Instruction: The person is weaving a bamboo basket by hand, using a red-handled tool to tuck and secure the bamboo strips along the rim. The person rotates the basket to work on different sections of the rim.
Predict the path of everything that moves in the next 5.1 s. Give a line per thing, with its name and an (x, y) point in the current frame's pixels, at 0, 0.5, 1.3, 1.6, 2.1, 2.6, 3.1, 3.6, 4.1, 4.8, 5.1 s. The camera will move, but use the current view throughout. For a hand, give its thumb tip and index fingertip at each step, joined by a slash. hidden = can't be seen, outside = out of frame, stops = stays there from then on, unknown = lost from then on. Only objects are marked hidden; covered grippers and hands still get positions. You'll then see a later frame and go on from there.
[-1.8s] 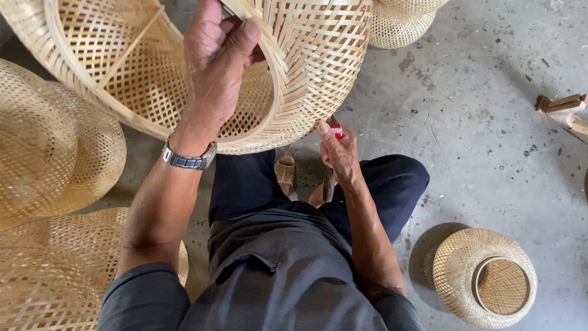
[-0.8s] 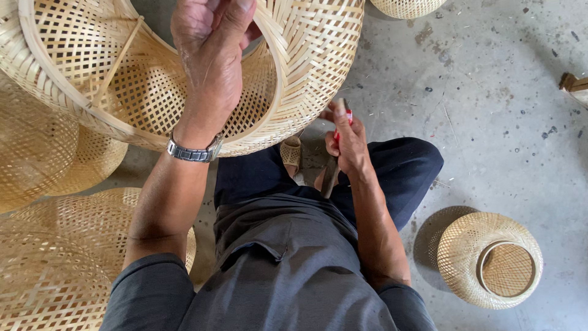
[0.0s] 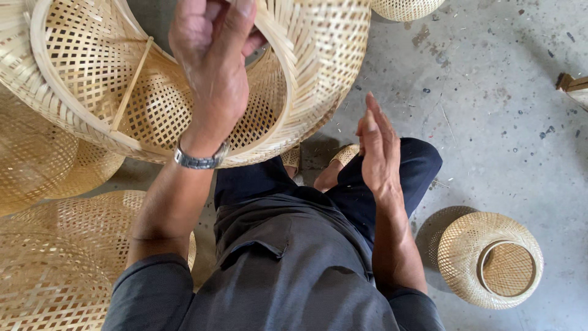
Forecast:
large woven bamboo basket: (165, 69) (203, 67) (219, 73) (222, 73) (232, 77) (237, 80) (238, 82) (235, 81) (234, 79) (230, 78) (229, 77)
red-handled knife tool: (353, 141) (387, 102) (377, 124) (375, 127) (400, 164) (403, 159) (405, 162) (401, 165) (419, 162) (395, 145) (377, 135)
left hand: (239, 3)/outside (299, 80)/(289, 31) (322, 94)/(297, 41) (326, 95)/(314, 49) (343, 108)/(336, 64) (346, 114)/(344, 73) (347, 117)/(348, 77) (347, 116)/(345, 75) (353, 110)/(349, 74) (343, 98)/(329, 57) (342, 105)/(328, 57)
right hand: (370, 116)/(372, 93) (382, 101)/(404, 74) (369, 121)/(392, 93) (368, 126)/(391, 101) (379, 146)/(396, 124) (366, 142)/(381, 113) (370, 143)/(380, 115) (358, 143)/(372, 114) (365, 133)/(376, 106) (351, 121)/(363, 90) (351, 122)/(361, 92)

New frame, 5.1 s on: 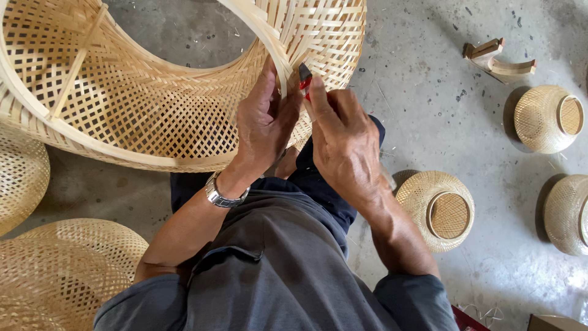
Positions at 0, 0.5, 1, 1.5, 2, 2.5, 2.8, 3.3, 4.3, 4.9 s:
large woven bamboo basket: (176, 78) (170, 76) (191, 76) (170, 68) (145, 66) (126, 50) (126, 60) (157, 56) (166, 56) (169, 60)
red-handled knife tool: (335, 120) (325, 132) (353, 133) (345, 124) (346, 126) (315, 144) (341, 149) (368, 99) hidden (387, 63)
left hand: (298, 95)/(277, 48) (283, 95)/(259, 41) (280, 81)/(281, 68) (287, 113)/(288, 93) outside (230, 19)/outside (212, 29)/(215, 1) (250, 54)/(244, 24) (255, 66)/(255, 39) (256, 66)/(259, 48)
right hand: (310, 111)/(314, 80) (318, 126)/(331, 93) (322, 122)/(363, 78) (324, 126)/(346, 72) (319, 118)/(343, 74) (292, 126)/(300, 95) (341, 120)/(340, 100) (303, 94)/(331, 25) outside (381, 48)/(386, 31)

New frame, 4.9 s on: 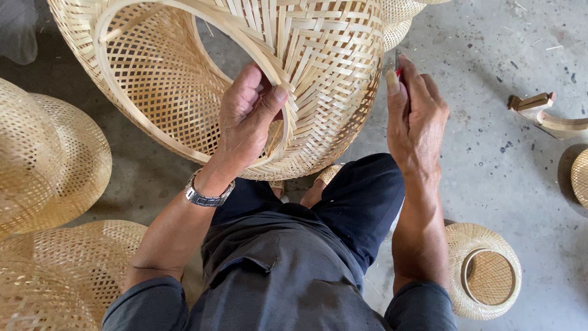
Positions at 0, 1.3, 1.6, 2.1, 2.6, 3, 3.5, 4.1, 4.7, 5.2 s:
large woven bamboo basket: (211, 81) (216, 83) (216, 82) (219, 87) (224, 87) (232, 92) (229, 92) (234, 92) (241, 95) (238, 97)
red-handled knife tool: (402, 92) (392, 136) (387, 132) (376, 139) (374, 151) (394, 153) (394, 155) (391, 162) (399, 148) (418, 114)
left hand: (282, 88)/(287, 74) (297, 102)/(297, 81) (296, 103)/(298, 80) (292, 98)/(291, 78) (296, 101)/(288, 75) (306, 107)/(299, 79) (309, 107)/(303, 81) (311, 110)/(308, 86) (310, 116)/(308, 94) (310, 118)/(300, 79)
right hand: (397, 79)/(402, 64) (324, 118)/(331, 65) (335, 113)/(318, 81) (341, 118)/(369, 69) (334, 133)/(366, 81) (325, 137)/(350, 99) (323, 131)/(350, 98) (323, 143)/(339, 94) (341, 119)/(319, 93) (425, 79)/(421, 52)

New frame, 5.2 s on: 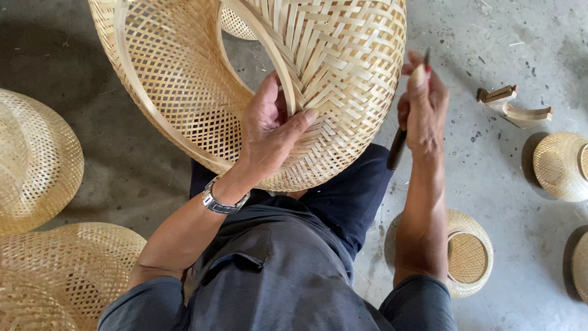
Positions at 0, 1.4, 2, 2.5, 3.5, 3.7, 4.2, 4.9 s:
large woven bamboo basket: (243, 90) (142, 90) (203, 78) (229, 97) (268, 90) (278, 89) (241, 90) (240, 90)
red-handled knife tool: (411, 110) (308, 154) (334, 137) (341, 145) (355, 167) (357, 168) (369, 143) (365, 128)
left hand: (314, 112)/(305, 74) (255, 49)/(256, 39) (298, 130)/(307, 125) (302, 165)/(314, 155) (236, 57)/(255, 54) (282, 33)/(279, 28) (276, 25)/(283, 28) (278, 48)/(286, 49)
right hand: (418, 76)/(412, 52) (292, 133)/(290, 126) (289, 115)/(316, 101) (311, 126)/(322, 121) (328, 145)/(340, 143) (330, 146)/(344, 143) (345, 124)/(380, 86) (340, 114)/(366, 71)

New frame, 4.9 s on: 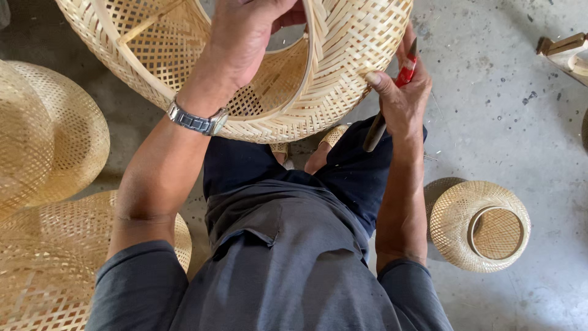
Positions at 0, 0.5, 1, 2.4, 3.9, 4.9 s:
large woven bamboo basket: (248, 55) (244, 54) (211, 49) (210, 55) (221, 57) (216, 54)
red-handled knife tool: (393, 97) (391, 74) (381, 64) (340, 115) (343, 107) (336, 109)
left hand: outside/(299, 1) (293, 11)/(294, 5) (294, 50)/outside (278, 85)/(277, 13) (278, 86)/(281, 12) (289, 86)/(289, 28)
right hand: (365, 80)/(399, 26) (359, 57)/(396, 4) (349, 43)/outside (307, 110)/(297, 69) (305, 97)/(301, 67) (305, 97)/(299, 70)

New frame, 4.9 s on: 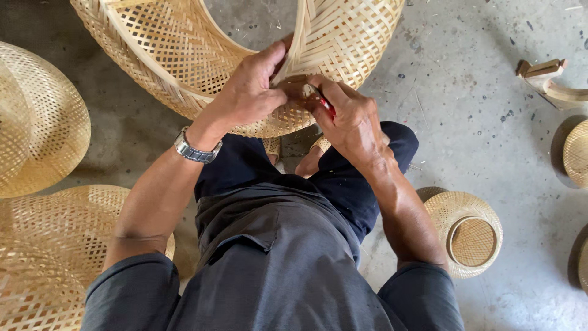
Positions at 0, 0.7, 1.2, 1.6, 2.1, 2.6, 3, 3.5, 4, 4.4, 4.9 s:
large woven bamboo basket: (231, 53) (230, 53) (227, 44) (228, 47) (219, 61) (229, 65) (236, 63) (234, 59) (229, 58) (229, 57) (226, 54)
red-handled knife tool: (347, 118) (384, 105) (381, 126) (376, 135) (355, 159) (379, 166) (362, 165) (356, 158) (352, 153) (352, 152) (356, 143)
left hand: (301, 91)/(309, 34) (298, 101)/(306, 88) (296, 7)/(292, 50) (328, 27)/outside (335, 93)/(302, 13) (327, 94)/(328, 60) (330, 107)/(327, 74) (329, 105)/(324, 78) (323, 101)/(320, 79) (324, 97)/(324, 76) (310, 80)/(308, 53)
right hand: (317, 103)/(314, 76) (360, 95)/(406, 40) (352, 107)/(403, 61) (345, 120)/(396, 77) (342, 136)/(363, 106) (390, 144)/(379, 132) (347, 147)/(354, 140) (346, 146)/(352, 133) (341, 142)/(348, 128) (342, 140)/(347, 129) (347, 139)/(367, 110)

